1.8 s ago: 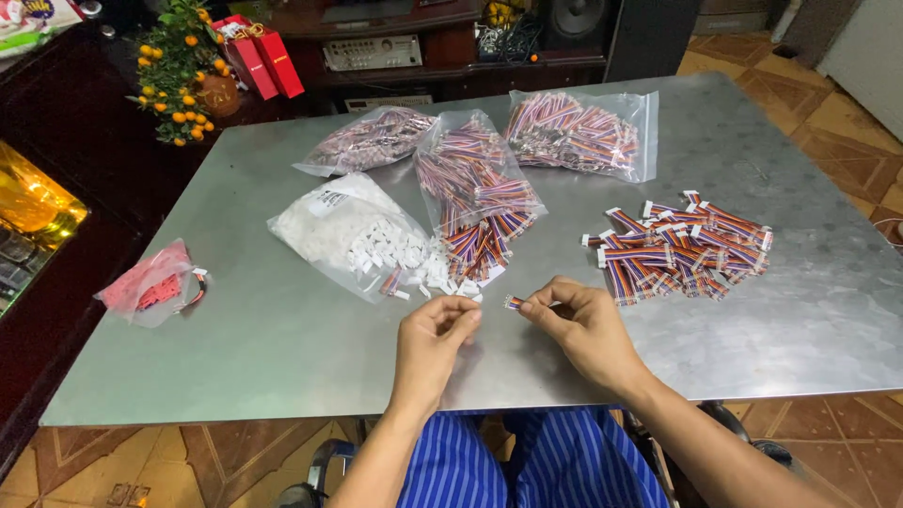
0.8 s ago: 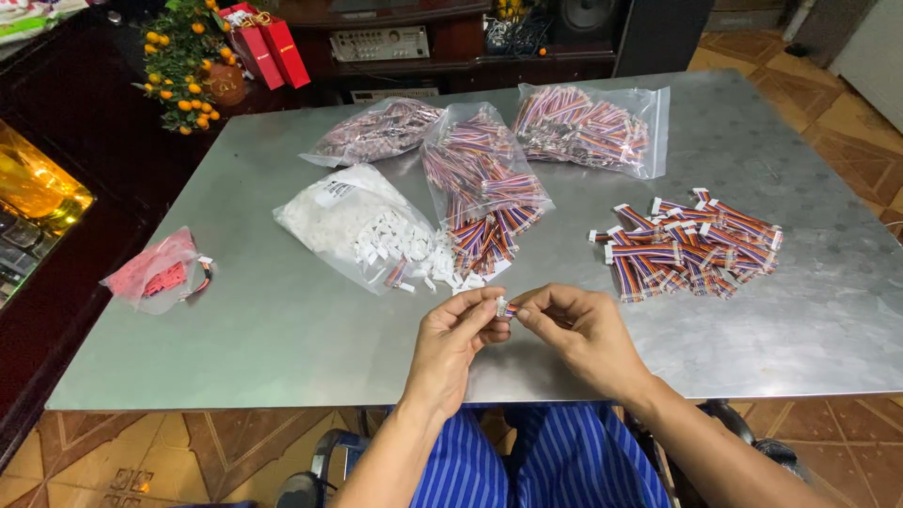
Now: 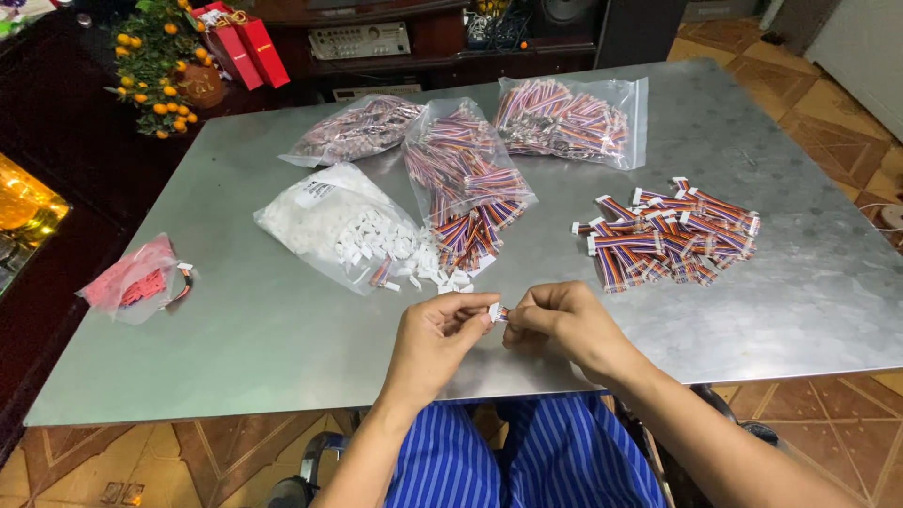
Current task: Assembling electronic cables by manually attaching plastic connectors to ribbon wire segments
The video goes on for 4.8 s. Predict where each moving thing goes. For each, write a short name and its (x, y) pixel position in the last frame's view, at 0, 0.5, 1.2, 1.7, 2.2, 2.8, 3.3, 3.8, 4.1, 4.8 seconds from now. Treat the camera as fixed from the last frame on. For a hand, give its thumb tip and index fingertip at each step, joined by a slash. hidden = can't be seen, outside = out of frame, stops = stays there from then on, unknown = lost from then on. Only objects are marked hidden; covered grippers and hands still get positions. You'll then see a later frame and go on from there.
striped ribbon cable: (514, 316) (511, 316) (509, 317) (512, 313) (509, 313) (499, 317) (496, 315) (491, 317) (505, 333) hidden
white plastic connector: (495, 312) (490, 313) (494, 313) (491, 312) (492, 308) (489, 312) (483, 308) (480, 307) (478, 306) hidden
left hand: (491, 318)/(496, 298) (486, 318)/(492, 298) (488, 319)/(497, 301) (489, 316)/(495, 297) (487, 310)/(491, 295) (485, 305)/(491, 325) (480, 302)/(480, 328) (475, 301)/(481, 321) (474, 299)/(472, 325) (441, 289)/(452, 288)
right hand: (508, 319)/(510, 332) (510, 320)/(509, 326) (502, 311)/(504, 322) (500, 323)/(507, 329) (498, 321)/(505, 327) (495, 310)/(493, 326) (489, 317)/(493, 329) (489, 319)/(490, 332) (489, 326)/(499, 336) (581, 259)/(581, 252)

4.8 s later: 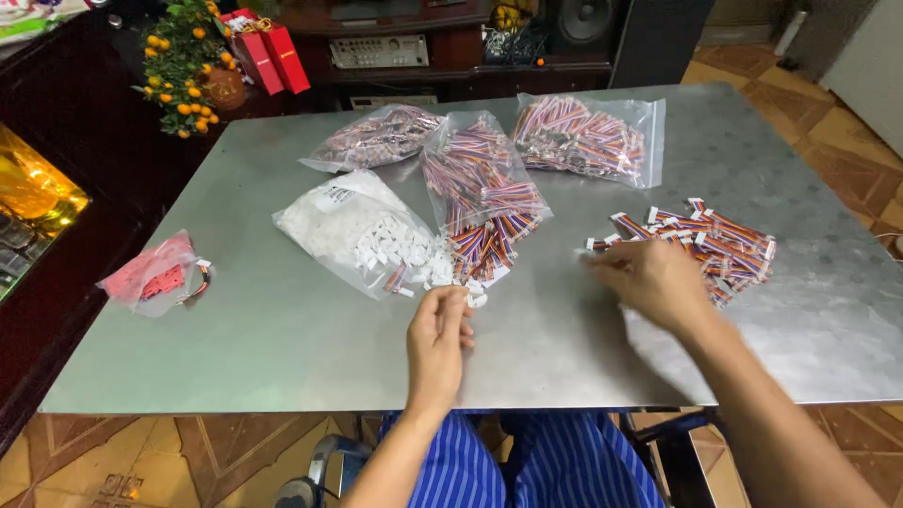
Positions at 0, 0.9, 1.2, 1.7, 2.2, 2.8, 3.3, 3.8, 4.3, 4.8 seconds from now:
striped ribbon cable: hidden (534, 230) (538, 245) (523, 277) (526, 275) (523, 300) (537, 324) (540, 338) (528, 359) (532, 356)
left hand: (457, 298)/(468, 297) (476, 307)/(481, 304) (479, 309)/(485, 306) (498, 307)/(507, 306) (470, 303)/(476, 301) (515, 323)/(519, 325) (530, 349)/(532, 349) (529, 340)/(528, 326) (531, 337)/(530, 336) (522, 332)/(514, 342)
right hand: (598, 274)/(597, 267) (551, 243)/(551, 251) (553, 250)/(555, 260) (524, 308)/(539, 306) (525, 297)/(520, 267) (511, 325)/(514, 324) (531, 326)/(538, 331) (531, 328)/(540, 340) (517, 348)/(527, 369) (516, 346)/(524, 365)

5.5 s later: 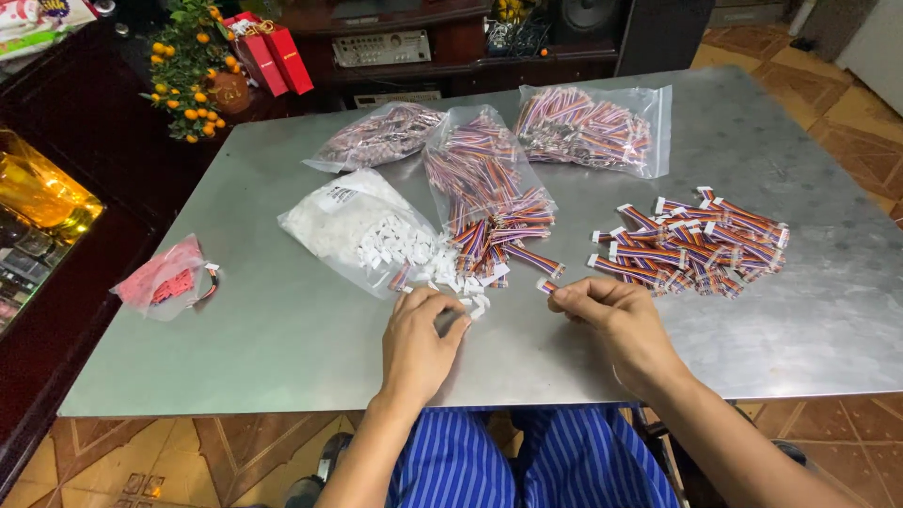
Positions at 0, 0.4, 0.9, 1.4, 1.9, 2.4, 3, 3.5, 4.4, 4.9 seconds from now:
striped ribbon cable: (557, 294) (537, 308) (532, 314) (529, 323) (531, 327) (532, 327) (534, 327) (532, 328) (529, 324) (527, 321)
white plastic connector: hidden (473, 314) (500, 310) (511, 315) (515, 322) (515, 322) (519, 324) (515, 325) (511, 322) (511, 318)
left hand: (466, 321)/(460, 311) (484, 321)/(474, 315) (501, 315)/(501, 303) (503, 314)/(512, 302) (509, 318)/(515, 307) (509, 320)/(515, 307) (514, 327)/(523, 309) (511, 335)/(517, 313) (508, 329)/(514, 309) (510, 319)/(514, 305)
right hand: (553, 292)/(554, 301) (534, 311)/(534, 316) (530, 317)/(529, 326) (531, 325)/(529, 335) (535, 328)/(536, 343) (531, 328)/(536, 342) (536, 328)/(542, 342) (535, 330)/(537, 336) (531, 328)/(531, 333) (530, 318)/(530, 324)

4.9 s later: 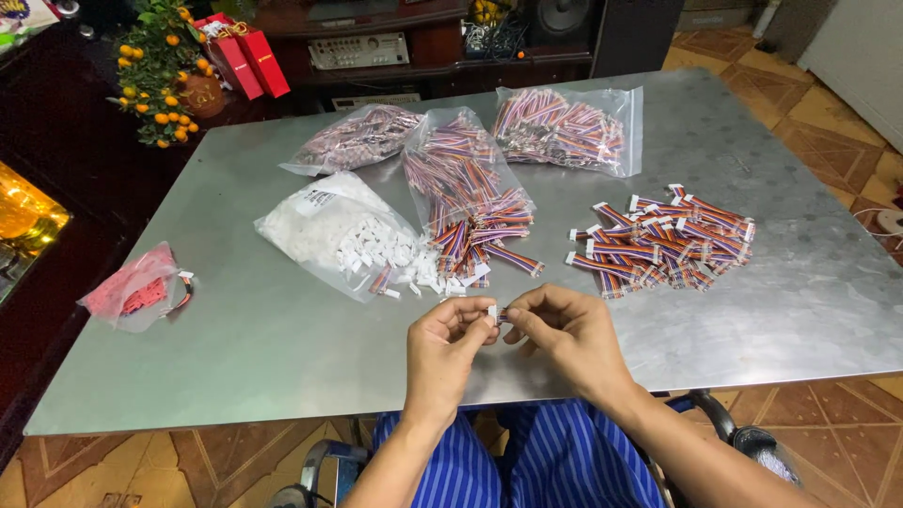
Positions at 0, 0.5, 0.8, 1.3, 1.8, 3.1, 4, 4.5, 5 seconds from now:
right hand: (511, 314)/(511, 320) (514, 315)/(514, 321) (516, 314)/(518, 319) (512, 313)/(514, 320) (514, 324)/(513, 332) (512, 314)/(513, 325) (509, 317)/(519, 330) (509, 320)/(516, 333) (508, 333)/(511, 339)

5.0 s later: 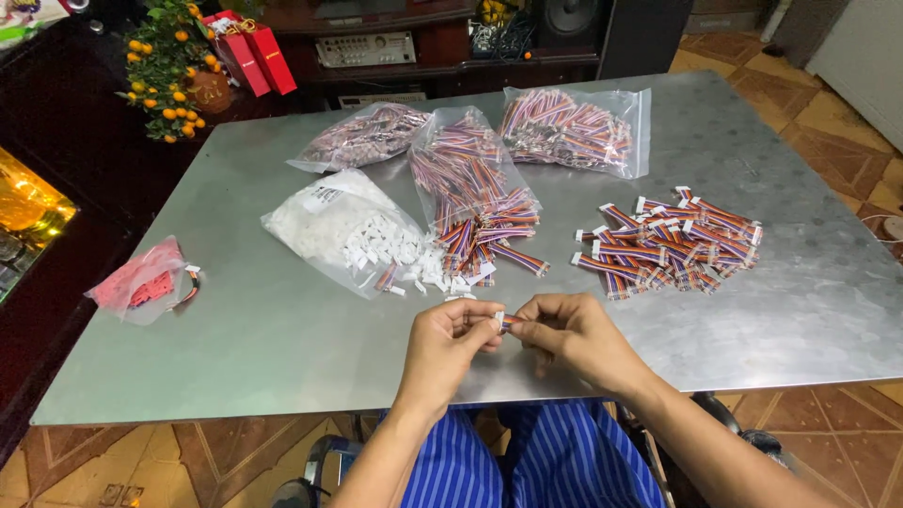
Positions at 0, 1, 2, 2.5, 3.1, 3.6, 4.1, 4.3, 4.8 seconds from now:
striped ribbon cable: (515, 323) (508, 321) (503, 326) (503, 322) (500, 327) (536, 294) (568, 264) (580, 253) (580, 253)
white plastic connector: (499, 320) (496, 315) (492, 319) (493, 315) (493, 319) (519, 287) (542, 258) (551, 247) (551, 247)
striped ribbon cable: (521, 258) (521, 258) (521, 258) (521, 258) (521, 258) (521, 258) (513, 264) (517, 273) (511, 308)
left hand: (497, 323)/(501, 308) (490, 309)/(502, 317) (488, 310)/(485, 339) (489, 310)/(479, 342) (490, 311)/(489, 337) (505, 318)/(504, 310) (500, 323)/(502, 318) (506, 323)/(510, 315) (511, 341)/(507, 351)
right hand: (512, 331)/(515, 337) (506, 322)/(512, 337) (497, 329)/(504, 343) (496, 326)/(504, 339) (498, 323)/(509, 348) (566, 256)/(575, 236) (521, 286)/(531, 294) (516, 292)/(518, 297) (505, 324)/(503, 326)

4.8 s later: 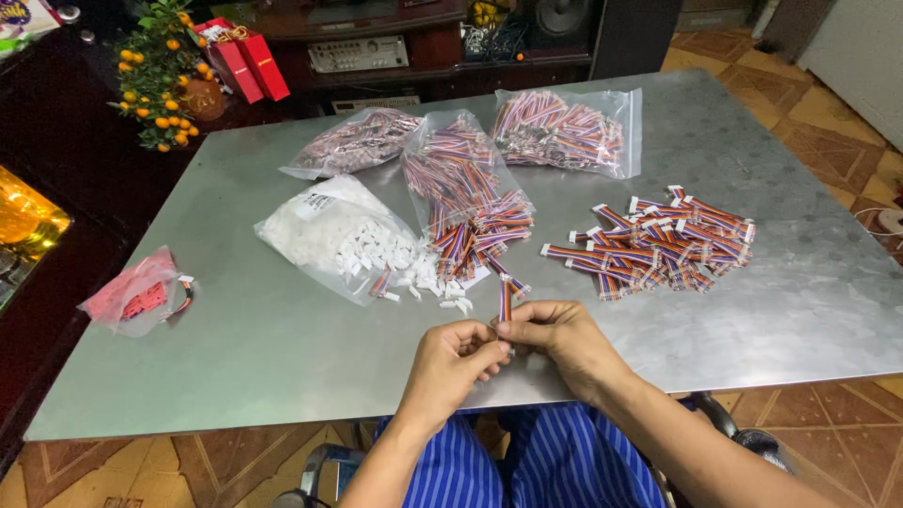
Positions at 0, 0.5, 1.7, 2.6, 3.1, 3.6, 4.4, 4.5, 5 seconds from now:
striped ribbon cable: (505, 313) (507, 341) (520, 304) (507, 312) (502, 323) (509, 326) stops
white plastic connector: hidden hidden (447, 305) (479, 310) (488, 314) (496, 321) stops
left hand: (507, 345)/(502, 356) (509, 330)/(509, 316) (453, 320)/(439, 299) (475, 311)/(483, 296) (480, 313)/(490, 300) (487, 319)/(496, 306) (492, 334)/(497, 311) stops
right hand: (500, 329)/(498, 331) (504, 329)/(514, 340) (517, 307)/(517, 316) (513, 316)/(511, 326) (506, 323)/(506, 335) (513, 322)/(512, 337) (510, 331)/(512, 344) (511, 330)/(514, 342) (508, 327)/(507, 337)

